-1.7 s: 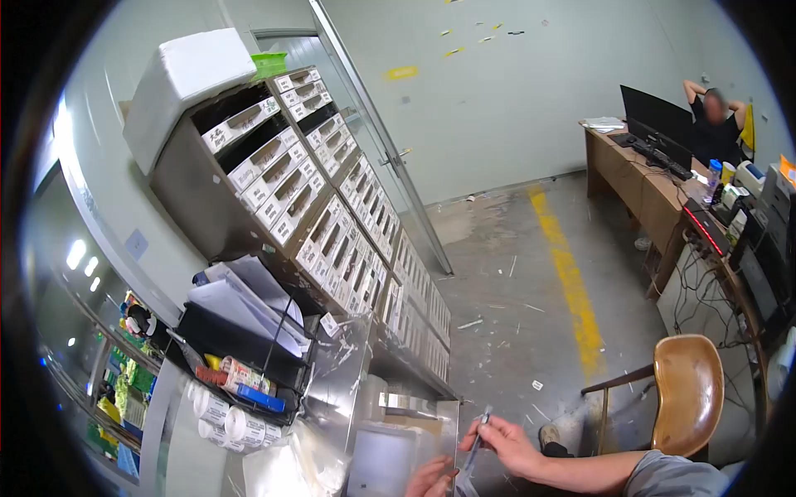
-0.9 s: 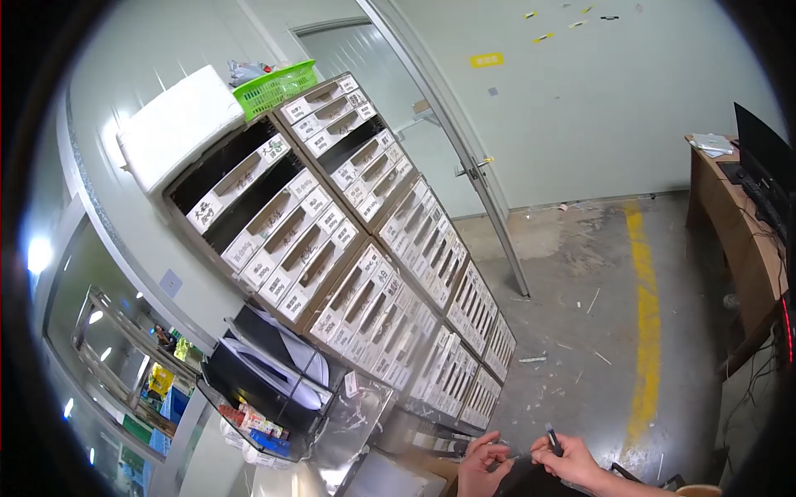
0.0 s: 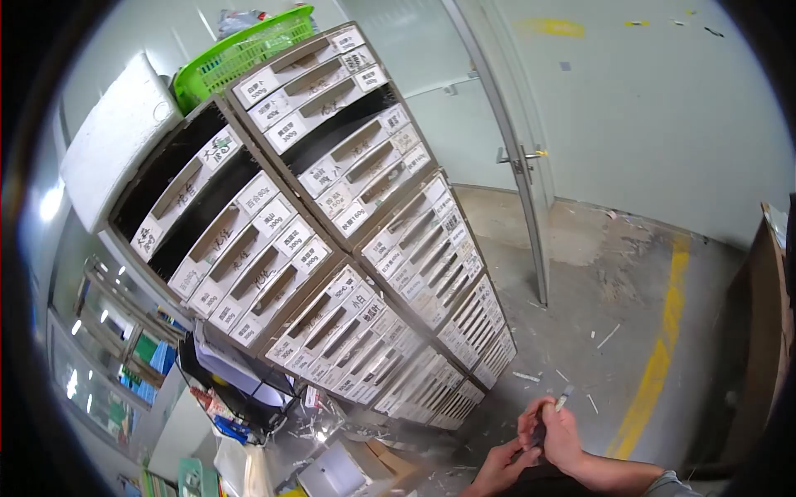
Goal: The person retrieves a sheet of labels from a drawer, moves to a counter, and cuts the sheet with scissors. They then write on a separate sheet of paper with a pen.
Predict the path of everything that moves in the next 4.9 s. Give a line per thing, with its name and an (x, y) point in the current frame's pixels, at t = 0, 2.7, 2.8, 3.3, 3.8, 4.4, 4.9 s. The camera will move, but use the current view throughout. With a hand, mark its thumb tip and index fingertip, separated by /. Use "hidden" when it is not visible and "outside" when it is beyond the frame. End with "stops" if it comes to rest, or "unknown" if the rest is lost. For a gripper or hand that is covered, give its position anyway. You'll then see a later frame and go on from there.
dark pen with clear cap: (555, 410) (401, 146) (397, 156) (395, 153) (389, 143) (386, 170) (370, 141)
worn white plastic drawer: (369, 173) (389, 175) (387, 172) (394, 162) stops
green label sheet with white backing: hidden (369, 175) (369, 175) (371, 173) (392, 171) (374, 181) (372, 177)
left hand: (536, 450)/(537, 442) (339, 298)/(324, 285) (327, 276)/(309, 260) (350, 188)/(347, 184) (355, 194)/(353, 183) (346, 200)/(350, 192) (342, 195)/(342, 195)
right hand: (547, 403)/(530, 412) (424, 160)/(386, 153) (424, 163)/(386, 160) (415, 156)/(387, 156) (399, 139)/(392, 137) (398, 160)/(398, 161) (378, 153)/(374, 147)

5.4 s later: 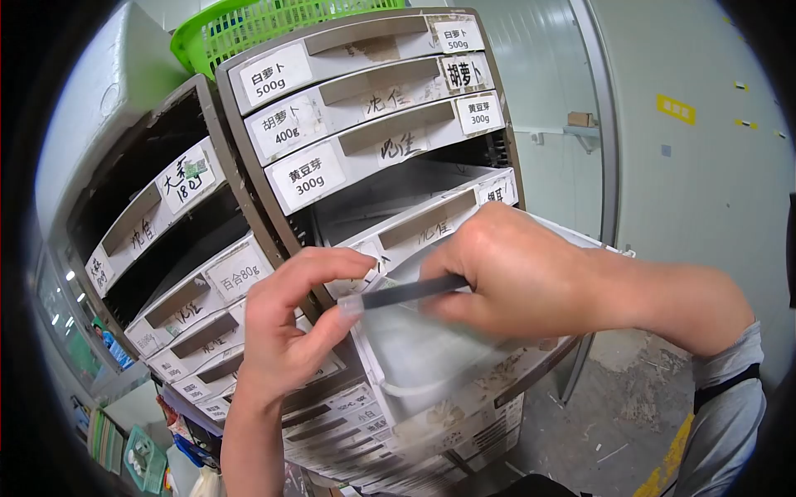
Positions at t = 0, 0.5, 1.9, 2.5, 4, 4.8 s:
dark pen with clear cap: (408, 292) (429, 304) (377, 348) (417, 262) (518, 129) (524, 258)
green label sheet with white backing: (435, 342) (438, 336) (417, 352) (429, 307) (482, 262) (479, 302)
left hand: (358, 310)/(358, 287) (361, 383)/(390, 363) (297, 412)/(304, 392) (311, 385)/(315, 361) (391, 298)/(397, 284) (426, 326)/(409, 309)
right hand: (449, 306)/(443, 292) (458, 301)/(446, 290) (424, 350)/(428, 339) (426, 338)/(436, 317) (524, 200)/(518, 178) (552, 259)/(529, 233)

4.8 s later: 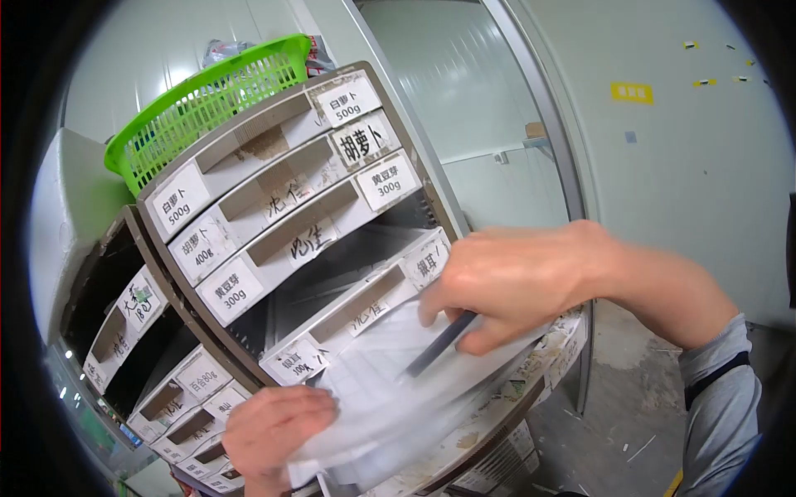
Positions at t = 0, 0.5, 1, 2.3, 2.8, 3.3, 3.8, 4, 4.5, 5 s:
dark pen with clear cap: (442, 344) (349, 273) (385, 287) hidden hidden hidden outside outside outside outside
green label sheet with white backing: (404, 391) (405, 347) (366, 400) hidden hidden outside outside outside outside outside
green label sheet with white backing: hidden (450, 296) (499, 316) hidden hidden hidden hidden hidden outside outside
left hand: (333, 433)/(326, 412) (281, 434)/(285, 400) (143, 486)/(121, 455) unknown
right hand: (473, 341)/(447, 313) (427, 292)/(396, 288) (466, 315)/(426, 304) outside unknown

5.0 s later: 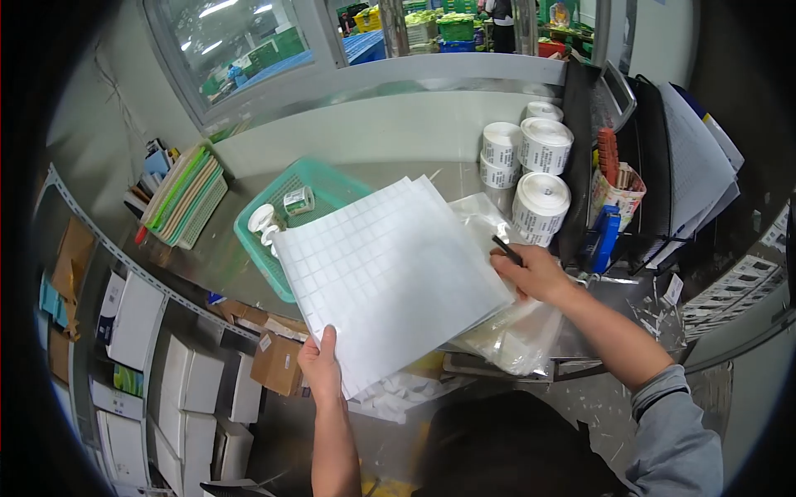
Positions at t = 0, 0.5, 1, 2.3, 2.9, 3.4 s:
dark pen with clear cap: (509, 251) (540, 249) (557, 264) (454, 351) (358, 305) (393, 293)
green label sheet with white backing: (388, 280) (342, 272) (304, 253) hidden (316, 253) (316, 253)
green label sheet with white backing: (463, 236) (475, 278) (467, 299) (266, 225) (183, 366) (205, 347)
red and yellow scissors: (371, 274) (371, 274) (371, 274) (371, 274) (371, 274) (407, 253)
left hand: (329, 328)/(335, 323) (302, 311)/(314, 328) (253, 287)/(264, 288) (226, 336)/(224, 296) (146, 417)/(140, 375) (160, 378)/(155, 341)
right hand: (497, 259)/(498, 263) (522, 267)/(536, 280) (547, 283)/(560, 288) (424, 326)/(417, 302) (380, 299)/(383, 298) (423, 274)/(409, 269)

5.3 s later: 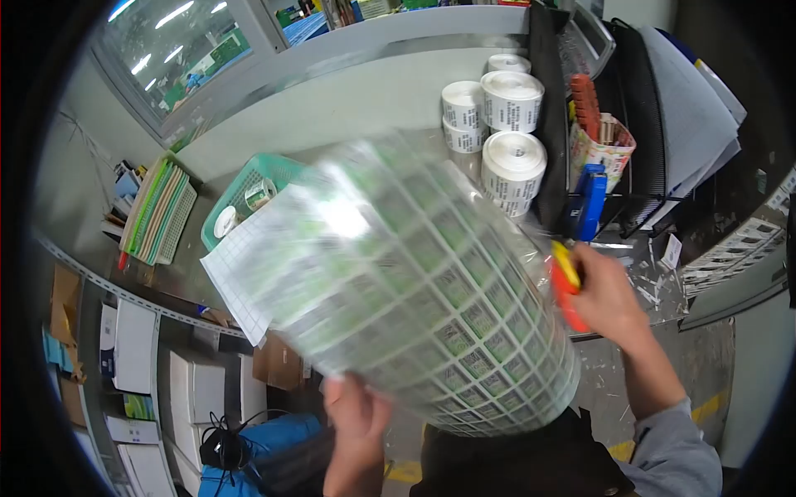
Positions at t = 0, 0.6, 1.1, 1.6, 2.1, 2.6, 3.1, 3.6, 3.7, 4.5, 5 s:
green label sheet with white backing: (417, 292) (452, 312) (440, 307) (456, 312) stops
red and yellow scissors: (562, 273) (560, 274) (590, 288) (564, 285) (582, 381) (595, 372) (539, 436) (524, 440) (528, 436) (544, 421) (550, 410)
left hand: (344, 372)/(349, 339) (376, 362)/(385, 346) (398, 378)/(391, 366) (415, 390)/(422, 378) (421, 380)/(422, 370) stops
right hand: (553, 283)/(571, 274) (563, 293)/(570, 276) (570, 300)/(580, 283) (560, 306)/(569, 290) (573, 419)/(574, 397) (586, 390)/(588, 399) (539, 461)/(561, 442) (524, 465)/(552, 444) (527, 462)/(554, 442) (540, 447)/(562, 432) (545, 436)/(565, 423)

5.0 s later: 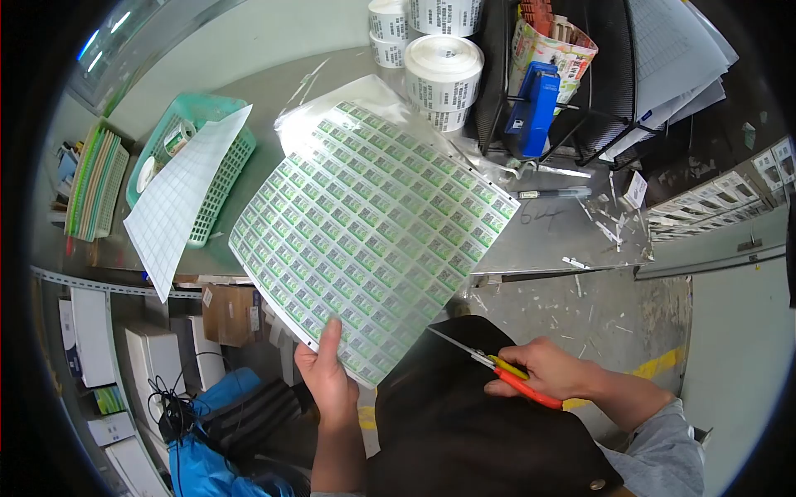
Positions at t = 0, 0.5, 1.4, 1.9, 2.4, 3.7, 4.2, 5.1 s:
green label sheet with white backing: (368, 239) (369, 237) (370, 246) (373, 249) (374, 248) (379, 254) (385, 273) (393, 294)
red and yellow scissors: (493, 364) (501, 356) (510, 355) (500, 351) (499, 350) (496, 352) (494, 366) (490, 373)
left hand: (331, 324)/(333, 310) (330, 325)/(332, 309) (326, 338)/(327, 321) (325, 341)/(329, 325) (326, 342)/(329, 325) (332, 354)/(333, 337) (338, 375)/(338, 359) (355, 391)/(354, 371)
right hand: (488, 395)/(514, 379) (495, 385)/(520, 372) (506, 387)/(523, 373) (493, 378)/(518, 373) (491, 374)/(516, 375) (491, 376)/(510, 379) (491, 395)/(508, 390) (486, 392)/(504, 399)

